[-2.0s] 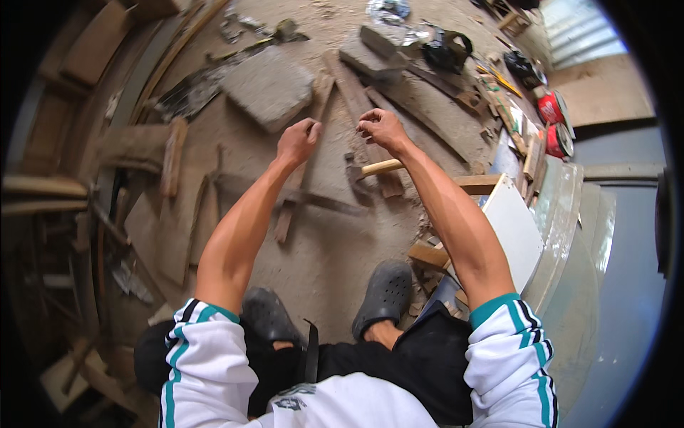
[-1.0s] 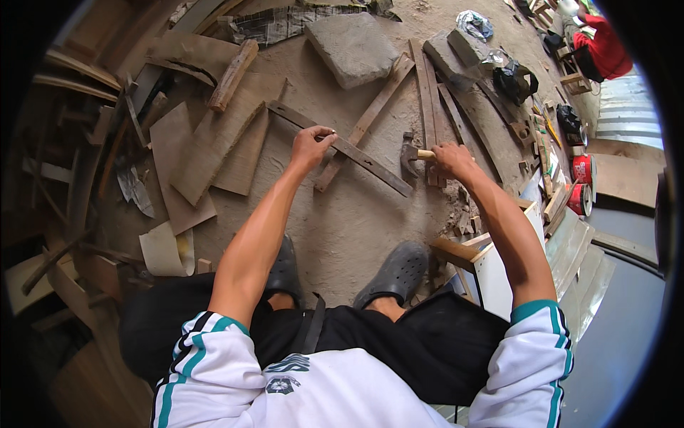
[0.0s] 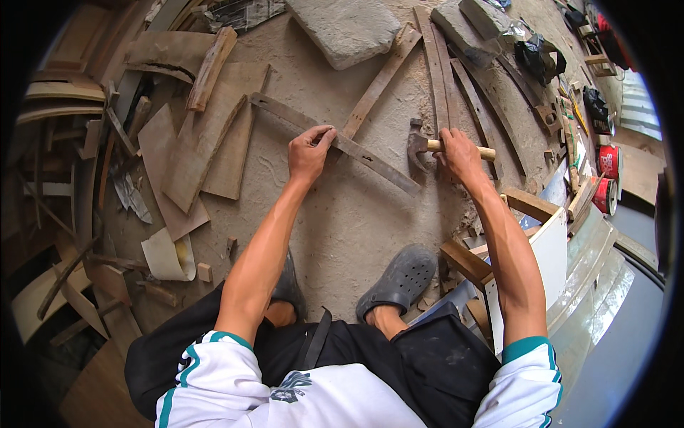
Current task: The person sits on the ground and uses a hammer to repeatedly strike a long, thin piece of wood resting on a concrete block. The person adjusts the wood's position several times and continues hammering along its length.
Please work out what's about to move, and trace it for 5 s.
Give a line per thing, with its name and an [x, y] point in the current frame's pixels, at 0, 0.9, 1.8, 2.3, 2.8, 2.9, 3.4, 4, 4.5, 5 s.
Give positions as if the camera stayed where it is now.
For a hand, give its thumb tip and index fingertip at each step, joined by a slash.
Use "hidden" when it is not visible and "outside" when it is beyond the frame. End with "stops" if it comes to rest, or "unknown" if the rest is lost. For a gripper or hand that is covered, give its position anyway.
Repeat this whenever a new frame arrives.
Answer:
claw hammer with wooden handle: [440, 147] [439, 146] [440, 146] [442, 147] [440, 148] [439, 148] [391, 150] [376, 176] [376, 181] [353, 156]
left hand: [335, 131]/[331, 129] [333, 134]/[330, 132] [338, 130]/[334, 125] [336, 132]/[332, 126] [336, 132]/[333, 126] [337, 131]/[335, 125] [342, 136]/[341, 131] [345, 132]/[346, 125] [343, 131]/[343, 125] [345, 136]/[344, 131]
right hand: [439, 153]/[445, 137] [440, 152]/[445, 136] [440, 152]/[445, 137] [438, 152]/[445, 139] [438, 147]/[441, 141] [437, 147]/[442, 143] [383, 141]/[395, 159] [372, 162]/[378, 178] [372, 167]/[377, 182] [351, 149]/[367, 150]

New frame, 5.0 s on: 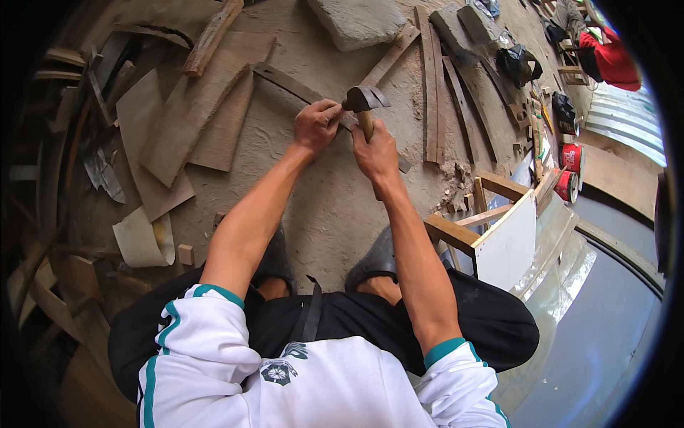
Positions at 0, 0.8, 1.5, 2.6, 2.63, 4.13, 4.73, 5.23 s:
claw hammer with wooden handle: [368, 128] [365, 125] [369, 134] [376, 132] [375, 132] [362, 128] [380, 102] [366, 110]
left hand: [342, 113]/[342, 108] [340, 114]/[341, 109] [338, 116]/[341, 110] [329, 97]/[309, 105] [327, 98]/[309, 107] [328, 95]/[314, 103] stops
right hand: [354, 124]/[366, 127] [352, 125]/[364, 123] [356, 130]/[366, 133] [364, 127]/[373, 132] [363, 127]/[372, 132] [347, 132]/[359, 120] [366, 107]/[377, 109] [351, 117]/[366, 114]

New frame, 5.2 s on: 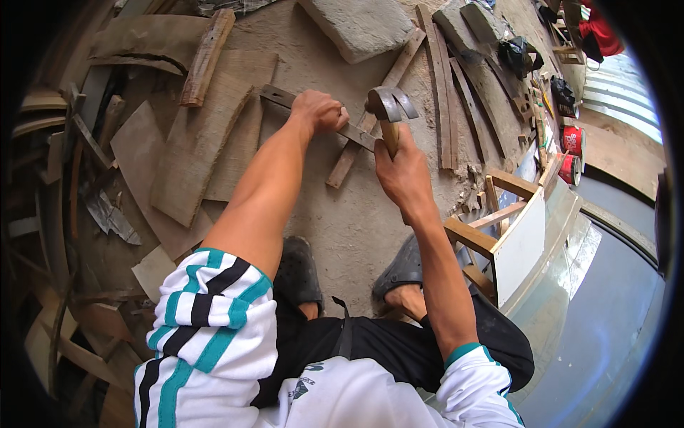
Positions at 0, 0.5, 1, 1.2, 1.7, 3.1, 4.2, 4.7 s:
claw hammer with wooden handle: [391, 134] [416, 143] [413, 148] [385, 153] [397, 140] [388, 159] [382, 156] [397, 147]
right hand: [377, 143]/[390, 137] [395, 142]/[399, 145] [388, 151]/[398, 141] [374, 158]/[387, 142] [381, 147]/[396, 126] [367, 158]/[372, 175] [366, 155]/[373, 169] [377, 154]/[382, 171]

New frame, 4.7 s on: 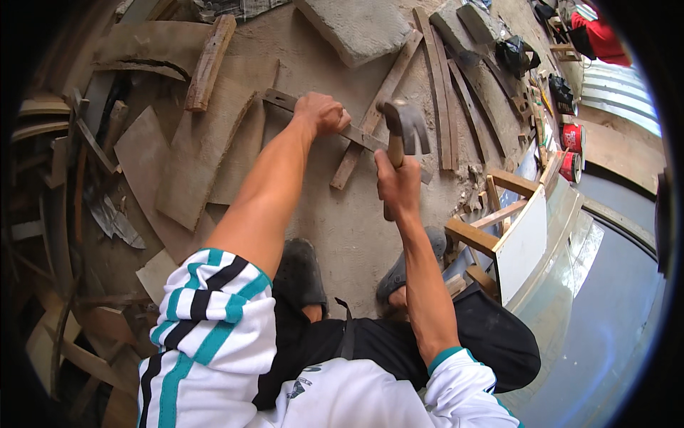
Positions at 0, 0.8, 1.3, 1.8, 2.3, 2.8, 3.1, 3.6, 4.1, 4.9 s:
claw hammer with wooden handle: [397, 148] [390, 164] [396, 164] [391, 155] [390, 158] [380, 162] [386, 162] [384, 156] [401, 139] [393, 155]
right hand: [377, 155]/[382, 172] [373, 167]/[375, 179] [377, 160]/[380, 164] [376, 161]/[380, 173] [374, 165]/[377, 174] [369, 170]/[373, 181] [370, 169]/[375, 180] [373, 164]/[376, 173] [379, 145]/[384, 158] [374, 157]/[378, 162]

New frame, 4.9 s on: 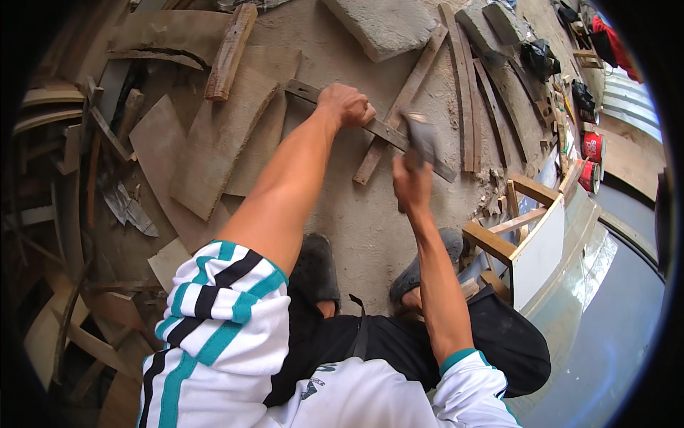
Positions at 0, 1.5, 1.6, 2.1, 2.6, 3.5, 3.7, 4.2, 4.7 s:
claw hammer with wooden handle: [415, 155] [474, 132] [478, 133] [466, 121] hidden hidden hidden hidden hidden
cross of two wooden slats: [384, 132] [377, 130] [379, 134] [358, 125] [396, 67] [362, 103] [360, 103] [357, 99] [355, 99]
left hand: [369, 107]/[353, 112] [385, 139]/[356, 122] [387, 140]/[358, 124] [365, 141]/[330, 112] [378, 83]/[358, 48] [297, 113]/[290, 105] [295, 112]/[290, 106] stops
right hand: [396, 156]/[399, 161] [475, 143]/[480, 138] [480, 145]/[486, 139] [472, 130]/[473, 126] [511, 39]/outside [455, 11]/[440, 17] stops

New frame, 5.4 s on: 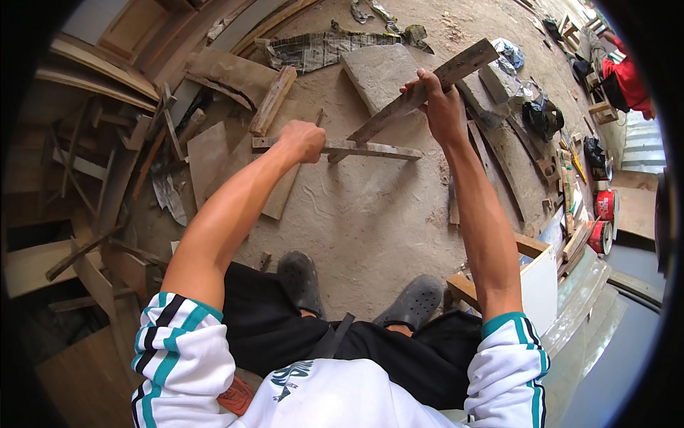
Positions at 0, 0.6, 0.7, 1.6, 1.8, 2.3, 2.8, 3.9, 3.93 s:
cross of two wooden slats: [346, 147] [346, 145] [346, 144] [347, 146] [347, 148] [346, 147] [347, 147] [350, 204] [350, 205]
left hand: [307, 152]/[308, 149] [308, 149]/[308, 144] [308, 146]/[310, 143] [309, 150]/[307, 146] [309, 153]/[306, 148] [307, 150]/[308, 146] [334, 160]/[327, 132] [353, 208]/[338, 195] [353, 209]/[338, 196]
right hand: [423, 71]/[411, 81] [419, 66]/[408, 78] [420, 64]/[410, 77] [420, 69]/[413, 80] [422, 75]/[413, 85] [423, 71]/[415, 83] [414, 58]/[409, 69] [377, 219]/[387, 207] [377, 220]/[386, 208]

